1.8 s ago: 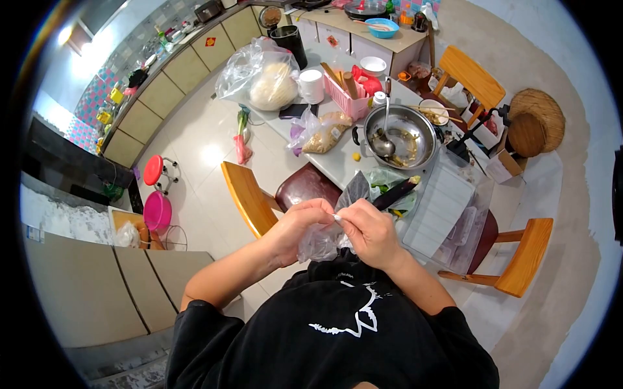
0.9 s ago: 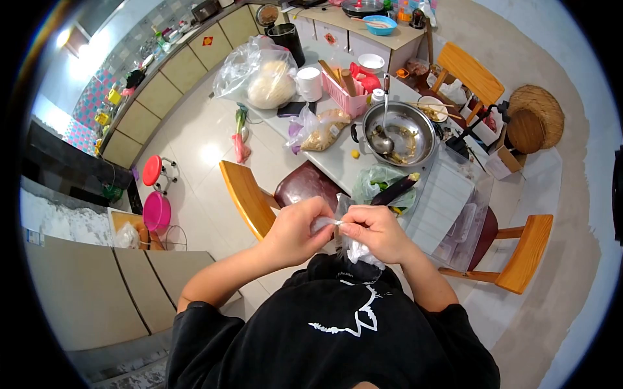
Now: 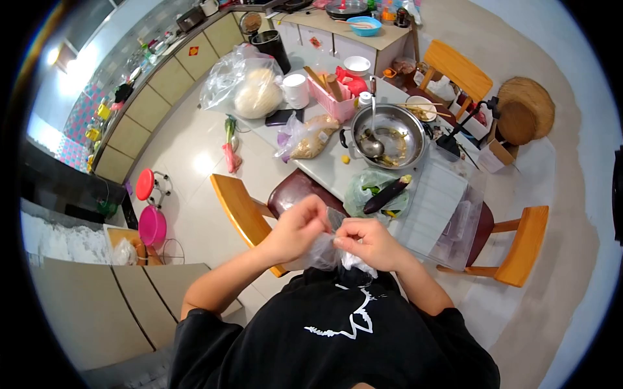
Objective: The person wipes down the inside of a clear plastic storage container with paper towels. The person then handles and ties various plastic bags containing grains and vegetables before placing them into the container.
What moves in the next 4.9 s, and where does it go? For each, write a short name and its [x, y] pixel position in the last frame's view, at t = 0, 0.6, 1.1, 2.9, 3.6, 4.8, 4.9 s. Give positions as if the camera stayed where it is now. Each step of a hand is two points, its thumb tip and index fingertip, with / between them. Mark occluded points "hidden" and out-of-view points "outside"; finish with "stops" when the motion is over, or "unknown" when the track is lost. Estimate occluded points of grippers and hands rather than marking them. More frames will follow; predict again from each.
clear plastic bag of black grains: [329, 238] [450, 173] [444, 159] [451, 168] [454, 178] [470, 191] [464, 193]
crumpled white paper towel: [357, 263] [454, 185] [440, 185] [352, 165] stops
left hand: [325, 220]/[325, 220] [320, 180]/[321, 183] [332, 177]/[330, 178] [444, 165]/[445, 170] [448, 184]/[459, 162] [450, 195]/[444, 181] [450, 203]/[451, 181]
right hand: [338, 241]/[340, 242] [464, 160]/[464, 168] [456, 171]/[456, 172] [429, 168]/[428, 168] [460, 180]/[459, 173] [478, 181]/[474, 189] [475, 184]/[471, 192]

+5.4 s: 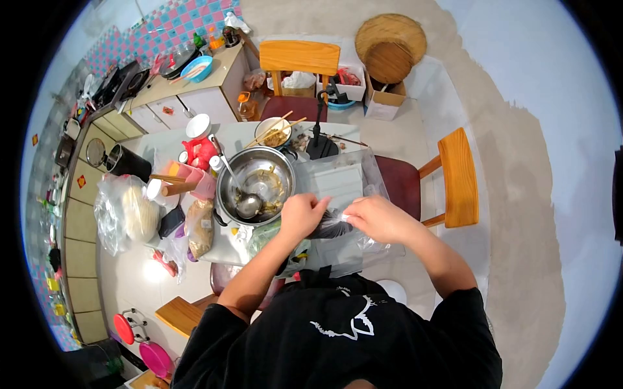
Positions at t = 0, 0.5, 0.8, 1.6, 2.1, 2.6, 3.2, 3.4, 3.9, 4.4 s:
clear plastic bag of black grains: [335, 226] [332, 215] [343, 209] [337, 224] [340, 224] [345, 232] [343, 234] [345, 234] [346, 237] [347, 223]
left hand: [327, 203]/[313, 207] [333, 231]/[321, 213] [310, 175]/[305, 167] [342, 235]/[342, 234] [341, 231]/[336, 227] [340, 235]/[340, 231] [336, 235]/[339, 229] [338, 231]/[341, 228] [336, 231]/[341, 229] [336, 224]/[336, 219]
right hand: [351, 219]/[352, 218] [342, 229]/[346, 232] [357, 215]/[356, 216] [343, 255]/[343, 245] [357, 248]/[351, 247] [349, 233]/[347, 229] [344, 225]/[341, 217] [342, 222]/[340, 217] [343, 225]/[338, 222] [341, 227]/[341, 224]

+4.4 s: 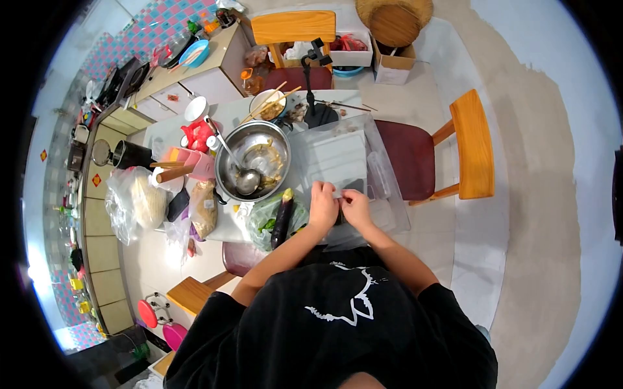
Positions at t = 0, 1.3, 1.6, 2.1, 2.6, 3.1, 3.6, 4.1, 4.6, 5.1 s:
clear plastic bag of black grains: [346, 194] [344, 201] [346, 197] [343, 205] [343, 208] [347, 205] [344, 196] [345, 201] [338, 201] [323, 166]
left hand: [333, 196]/[332, 191] [339, 202]/[342, 200] [338, 200]/[340, 199] [341, 204]/[345, 204] [338, 203]/[336, 200] [343, 204]/[343, 205] [342, 202]/[346, 203] [336, 201]/[338, 203] [333, 191]/[336, 194] [327, 168]/[322, 155]
right hand: [339, 200]/[339, 196] [344, 199]/[344, 197] [339, 203]/[342, 197] [344, 202]/[343, 200] [343, 205]/[343, 207] [347, 200]/[347, 200] [346, 202]/[347, 199] [355, 194]/[352, 197] [338, 193]/[340, 191] [322, 154]/[323, 157]

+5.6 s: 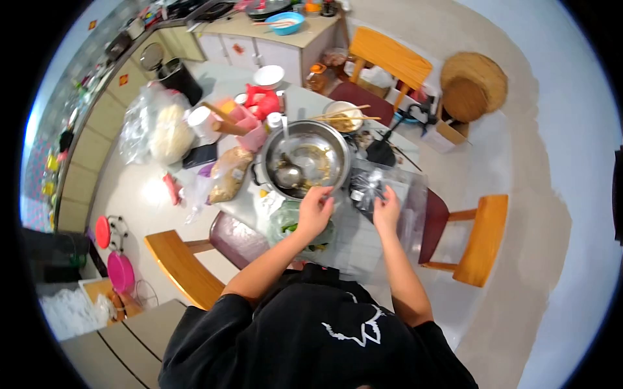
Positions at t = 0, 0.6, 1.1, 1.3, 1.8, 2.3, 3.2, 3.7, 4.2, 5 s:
clear plastic bag of tan grains: [226, 176] [219, 172] [229, 214] [294, 236] [374, 242] stops
left hand: [332, 201]/[330, 188] [209, 168]/[209, 171] [217, 178]/[215, 187] [290, 206]/[286, 215] [381, 230]/[382, 234] [374, 233]/[380, 224] [370, 239]/[370, 236] [375, 241]/[379, 238] [376, 237]/[375, 236] [376, 236]/[373, 234]
right hand: [379, 198]/[386, 188] [286, 204]/[282, 202] [275, 217]/[274, 210] [304, 236]/[311, 224] [388, 240]/[394, 234] [378, 238]/[381, 232] [376, 241]/[381, 240] stops

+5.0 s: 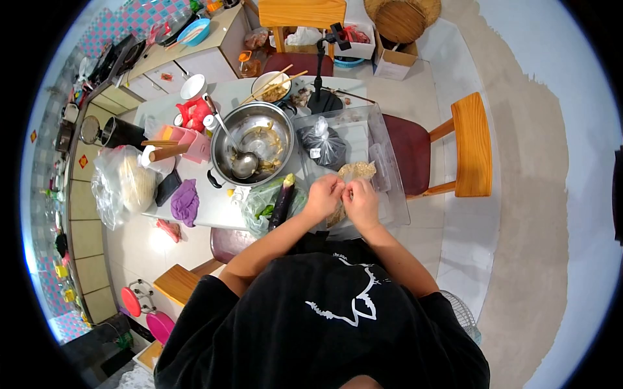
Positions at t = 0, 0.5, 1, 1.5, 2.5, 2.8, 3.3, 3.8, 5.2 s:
left hand: [343, 185]/[340, 184] [340, 184]/[340, 188] [338, 186]/[335, 184] [340, 189]/[337, 186] [332, 192]/[328, 189] [336, 184]/[332, 188] [337, 189]/[340, 189] stops

